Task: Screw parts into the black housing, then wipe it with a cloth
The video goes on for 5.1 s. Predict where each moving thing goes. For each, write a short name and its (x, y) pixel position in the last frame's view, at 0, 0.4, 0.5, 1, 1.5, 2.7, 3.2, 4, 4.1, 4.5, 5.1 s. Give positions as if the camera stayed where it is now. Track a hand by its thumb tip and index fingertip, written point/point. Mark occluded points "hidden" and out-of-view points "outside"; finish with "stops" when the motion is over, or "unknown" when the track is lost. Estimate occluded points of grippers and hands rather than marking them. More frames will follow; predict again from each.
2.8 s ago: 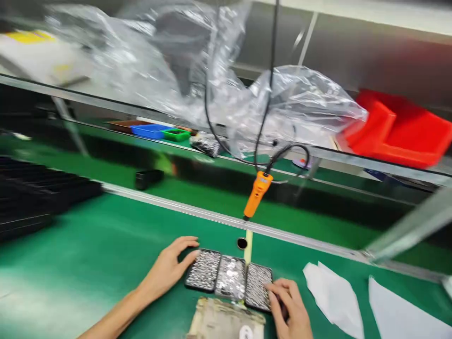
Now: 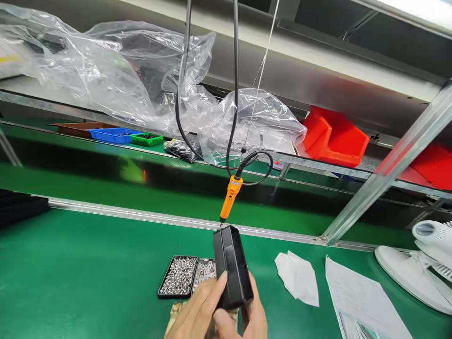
black plastic housing: (232, 266) (230, 283) (229, 286) (225, 316) (222, 332) (221, 323) stops
left hand: (226, 315)/(231, 278) (206, 299)/(196, 261) (205, 296)/(203, 261) (203, 331)/(211, 287) outside/(210, 296) (201, 338)/(212, 299) (210, 281)/(210, 284) (213, 260)/(206, 272) (214, 267)/(207, 282) (207, 309)/(218, 319) outside/(230, 323)
right hand: (223, 302)/(239, 269) (245, 309)/(241, 274) (245, 310)/(241, 274) outside/(247, 289) outside/(242, 307) outside/(237, 303) (261, 286)/(249, 283) (255, 285)/(247, 282) stops

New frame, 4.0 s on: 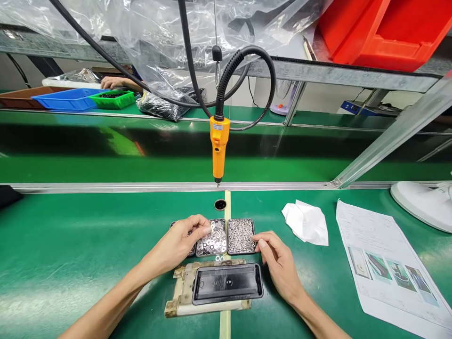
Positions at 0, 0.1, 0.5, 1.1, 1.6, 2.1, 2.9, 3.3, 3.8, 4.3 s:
orange electric screwdriver: (219, 148) (219, 148) (219, 148) (219, 148) (219, 148) (217, 149) (239, 179) (248, 187) (226, 201) (218, 201)
left hand: (210, 225)/(206, 236) (209, 234)/(205, 247) (208, 274)/(222, 280) outside/(235, 284) (180, 241)/(184, 241) (182, 239)/(185, 246) (182, 233)/(186, 239) (202, 251)/(205, 250) (204, 256)/(202, 258) (205, 256)/(201, 248)
right hand: (261, 241)/(252, 238) (261, 241)/(252, 239) (260, 241)/(251, 239) (260, 240)/(251, 239) (267, 234)/(260, 232) (207, 166)/(215, 155) (218, 170)/(225, 152) (226, 180)/(218, 185) (205, 196)/(195, 202) (188, 203)/(190, 207)

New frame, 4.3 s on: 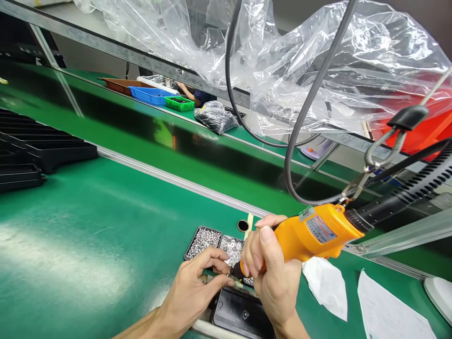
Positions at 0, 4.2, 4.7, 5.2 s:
orange electric screwdriver: (302, 238) (286, 201) (323, 272) (310, 277)
small silver screw: (230, 274) (246, 234) (241, 310) (236, 310)
right hand: (264, 227)/(261, 229) (270, 191)/(272, 196) (292, 249)/(287, 253) (277, 259)/(274, 263)

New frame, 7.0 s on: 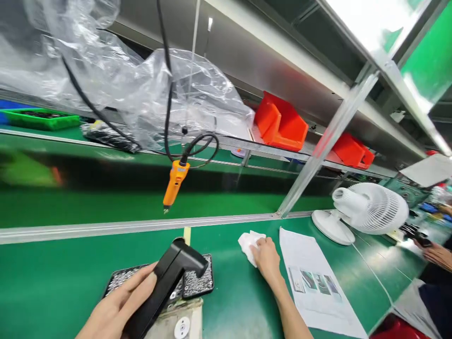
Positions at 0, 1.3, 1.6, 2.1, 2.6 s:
white cloth: (251, 245) (154, 289) (155, 287) (160, 285) (163, 285)
right hand: (254, 243)/(257, 244) (159, 288)/(146, 295) (162, 283)/(153, 288) (167, 280)/(159, 287) (166, 284)/(160, 291)

